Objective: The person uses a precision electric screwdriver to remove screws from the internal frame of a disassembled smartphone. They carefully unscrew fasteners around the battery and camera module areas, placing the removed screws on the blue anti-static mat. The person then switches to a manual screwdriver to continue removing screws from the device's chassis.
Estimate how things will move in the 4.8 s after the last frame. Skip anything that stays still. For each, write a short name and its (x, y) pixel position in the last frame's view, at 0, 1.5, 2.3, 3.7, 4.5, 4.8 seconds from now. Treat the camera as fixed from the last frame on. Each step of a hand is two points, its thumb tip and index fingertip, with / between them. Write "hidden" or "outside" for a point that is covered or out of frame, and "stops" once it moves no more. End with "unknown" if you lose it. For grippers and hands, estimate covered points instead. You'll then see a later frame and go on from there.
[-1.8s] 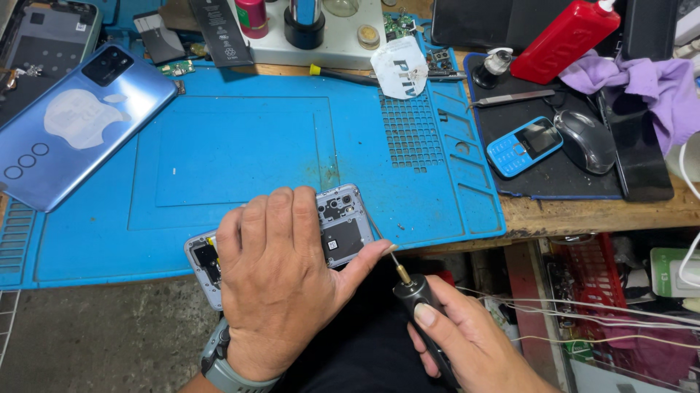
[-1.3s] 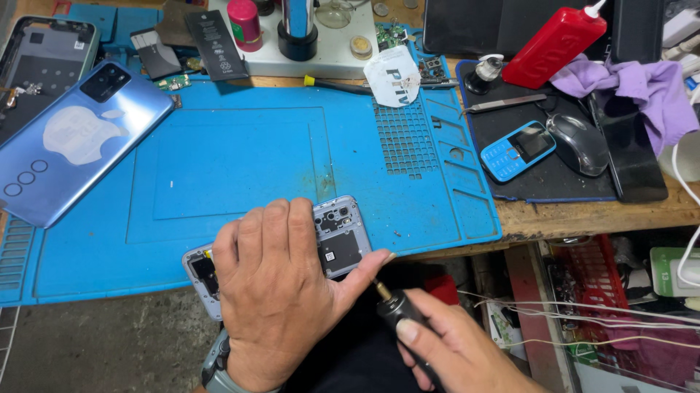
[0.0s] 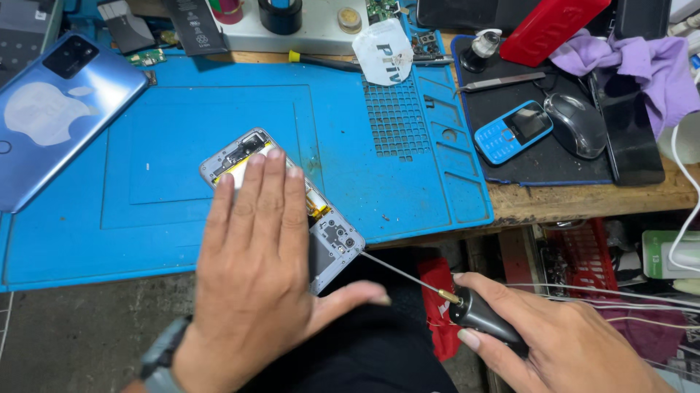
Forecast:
opened smartphone with exposed battery: (284, 211) (261, 200) (268, 187) (270, 189) (264, 186) (264, 185)
black electric screwdriver: (492, 323) hidden (420, 230) (416, 212) (411, 210) (407, 209)
left hand: (384, 296)/(290, 173) (278, 255)/(195, 151) (270, 237)/(161, 137) (275, 233)/(178, 154) stops
right hand: (466, 340)/(464, 275) outside/(364, 392) (407, 258)/(389, 190) (410, 240)/(376, 173) (405, 238)/(371, 170) (398, 238)/(366, 172)

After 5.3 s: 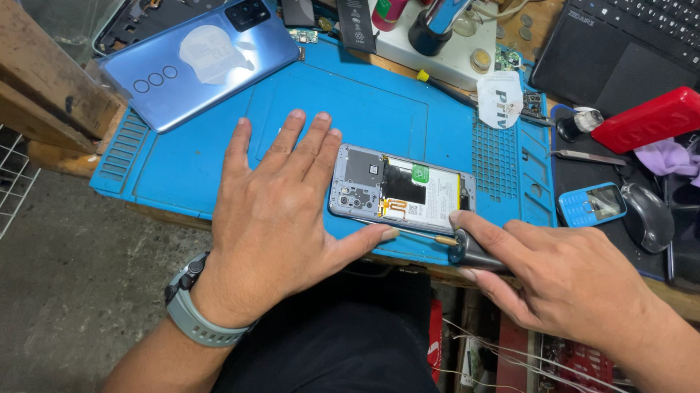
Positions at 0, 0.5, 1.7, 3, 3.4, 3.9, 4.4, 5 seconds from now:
black electric screwdriver: (489, 255) (494, 277) (488, 270) (487, 268) (482, 264) (471, 261) (470, 260) (475, 273)
left hand: (393, 239)/(331, 141) (371, 267)/(359, 201) (376, 327)/(376, 233) (394, 316)/(380, 208) (391, 317)/(375, 209) (389, 321)/(378, 209) (383, 317)/(374, 222) (382, 311)/(372, 215)
right hand: (469, 280)/(457, 208) (468, 301)/(464, 232) (468, 290)/(468, 228) (465, 288)/(463, 222) (460, 285)/(458, 219) (449, 282)/(449, 214) (449, 284)/(450, 216) (455, 295)/(452, 228)

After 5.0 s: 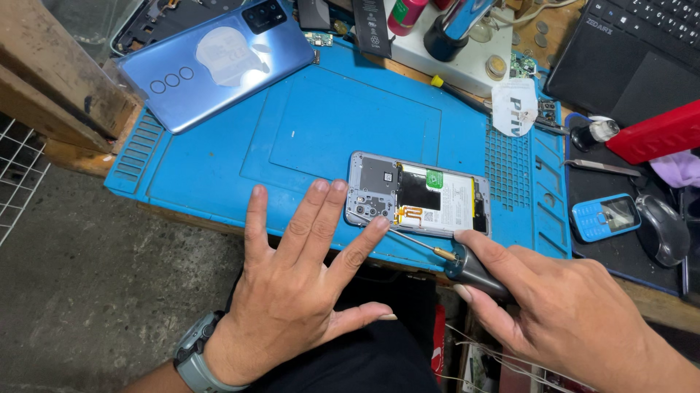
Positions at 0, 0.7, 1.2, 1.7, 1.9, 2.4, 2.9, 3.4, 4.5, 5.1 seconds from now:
opened smartphone with exposed battery: (418, 196) (418, 197) (418, 198) (417, 198) (417, 199) (421, 197) (451, 214) (437, 199) (439, 204) (439, 204)
black electric screwdriver: (486, 277) (490, 280) (491, 282) (489, 280) (487, 280) (527, 322) (473, 375) (474, 367) outside (598, 21)
right hand: (465, 299)/(462, 230) (473, 303)/(465, 232) (477, 308)/(467, 230) (479, 305)/(467, 226) (475, 302)/(469, 223) (501, 333)/(491, 281) (466, 374)/(458, 359) (453, 377)/(452, 342) outside outside

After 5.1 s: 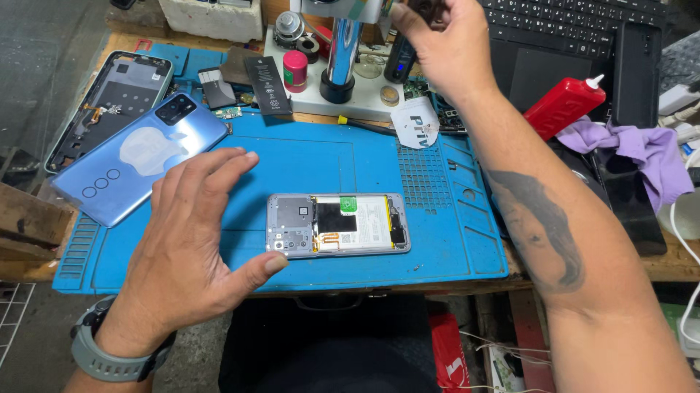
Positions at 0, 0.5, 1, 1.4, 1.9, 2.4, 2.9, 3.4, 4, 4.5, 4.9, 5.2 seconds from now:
opened smartphone with exposed battery: (338, 225) (338, 225) (338, 225) (338, 225) (338, 225) (338, 225) (338, 225) (338, 225) (338, 225) (338, 225) (351, 219) (340, 224)
black electric screwdriver: (407, 44) (398, 21) (411, 31) stops
blue phone back cover with apple sticker: (139, 156) (139, 156) (139, 149) (149, 142) (181, 133) (190, 139) (180, 141) (242, 139) (268, 159) (311, 162) (306, 134) (306, 134)
manual screwdriver with yellow cap: (375, 128) (375, 128) (375, 128) (375, 128) (369, 126) (384, 105) (412, 119) (390, 132) (404, 107) (445, 88) (451, 112) (436, 131)
left hand: (285, 260)/(249, 156) (259, 278)/(223, 217) (180, 182)/(135, 145) (178, 179)/(131, 144) (134, 132)/(101, 99) (237, 185)/(176, 143) (208, 176)/(146, 106) (238, 184)/(223, 101) (258, 192)/(264, 88) (342, 183)/(338, 129) (381, 271)/(367, 191) (371, 268)/(361, 198)
right hand: (398, 8)/(406, 5) (377, 22)/outside (514, 36)/(520, 32) (580, 149)/(588, 104) (378, 143)/(371, 125) (390, 114)/(381, 98) (380, 145)/(402, 118) (389, 141)/(396, 134) (406, 123)/(402, 107) (438, 96)/(449, 67) (442, 121)/(474, 68) (429, 139)/(454, 80)

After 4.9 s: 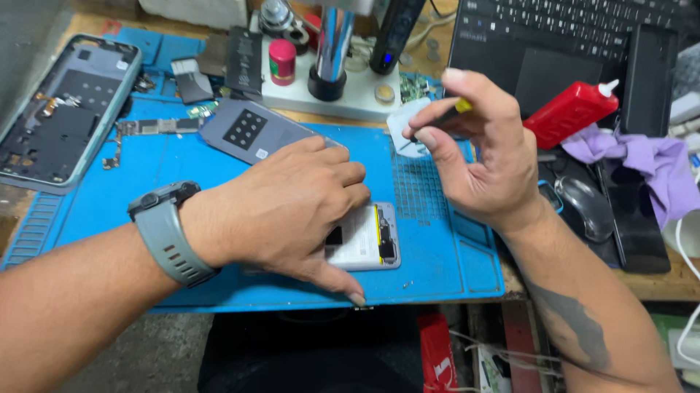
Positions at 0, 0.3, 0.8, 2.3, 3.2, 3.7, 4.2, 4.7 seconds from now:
opened smartphone with exposed battery: (323, 237) (314, 240) (303, 241) (303, 241) (303, 241) (298, 227) (297, 237) (297, 237)
manual screwdriver with yellow cap: (436, 121) (421, 141) (401, 180) (478, 111) (438, 137) (436, 130) (400, 163) (392, 180)
left hand: (356, 291)/(345, 205) (347, 287)/(339, 211) (337, 228)/(337, 177) (352, 159)/(332, 159) (385, 342)/(388, 270) (380, 309)/(380, 258) (341, 219)/(307, 171) (346, 164)/(340, 154)
right hand: (423, 132)/(454, 77) (410, 151)/(433, 89) (396, 192)/(403, 137) (466, 112)/(521, 73) (425, 148)/(462, 93) (421, 138)/(454, 93) (392, 172)/(403, 128) (382, 191)/(390, 146)

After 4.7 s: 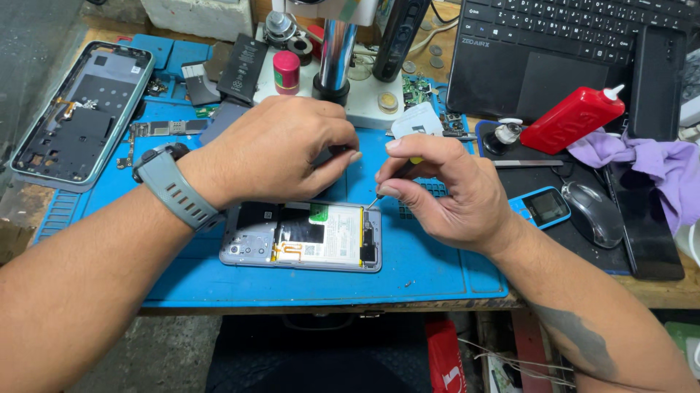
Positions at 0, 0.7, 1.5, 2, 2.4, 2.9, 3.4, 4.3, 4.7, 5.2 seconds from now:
blue phone back cover with apple sticker: (269, 147) (281, 154) (294, 160) stops
left hand: (351, 163)/(345, 153) (289, 180)/(323, 119) (295, 200)/(315, 127) (353, 194)/(355, 174) (336, 203)/(353, 196) (356, 227)/(359, 205) (366, 228)/(363, 211) (344, 206)/(351, 201) (342, 212)/(351, 204) (341, 210)/(352, 206)
right hand: (386, 190)/(394, 146) (379, 192)/(383, 166) (383, 192)/(374, 168) (391, 178)/(383, 142) (388, 199)/(384, 140) (380, 198)/(377, 151) (384, 194)/(380, 149) (396, 186)/(393, 137) stops

